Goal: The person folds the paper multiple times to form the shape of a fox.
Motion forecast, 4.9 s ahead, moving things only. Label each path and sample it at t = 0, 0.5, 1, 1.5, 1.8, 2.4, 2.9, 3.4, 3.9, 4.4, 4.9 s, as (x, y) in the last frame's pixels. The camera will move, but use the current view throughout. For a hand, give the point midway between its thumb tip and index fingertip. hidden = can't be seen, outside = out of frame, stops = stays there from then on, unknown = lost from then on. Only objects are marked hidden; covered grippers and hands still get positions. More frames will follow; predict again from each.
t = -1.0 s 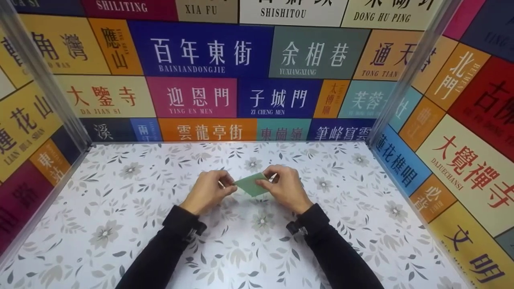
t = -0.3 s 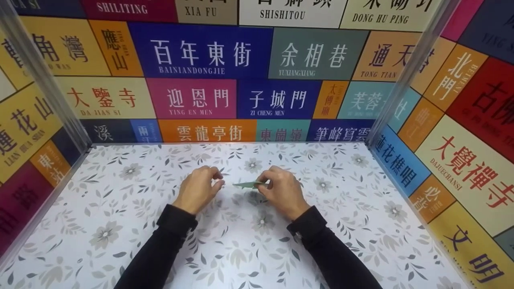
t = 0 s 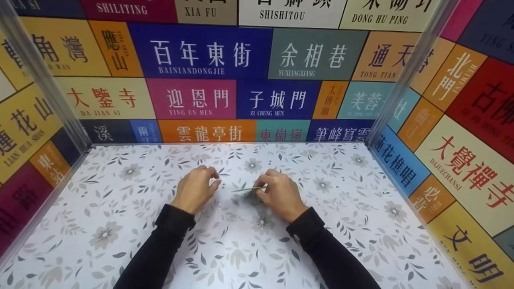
green folded paper: (248, 189) (248, 199) (246, 202) (246, 205) (245, 205) (249, 205) stops
left hand: (223, 176) (223, 177) (224, 180) (227, 182) (232, 188) (247, 204) (246, 206) (246, 208) (250, 210) (251, 211) (245, 206)
right hand: (262, 185) (261, 198) (259, 207) (256, 214) (255, 214) (259, 209) (259, 214) (260, 216) (260, 216) (262, 212) (270, 198)

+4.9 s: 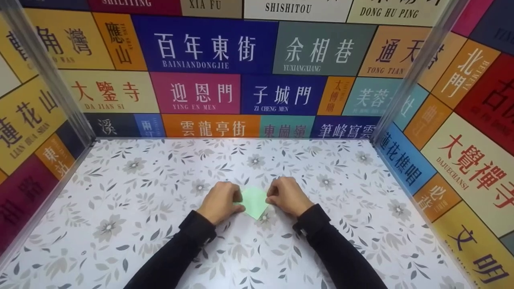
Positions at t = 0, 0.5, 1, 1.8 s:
left hand: (247, 201) (239, 194) (240, 193) (236, 184)
right hand: (273, 194) (277, 193) (277, 191) (280, 187)

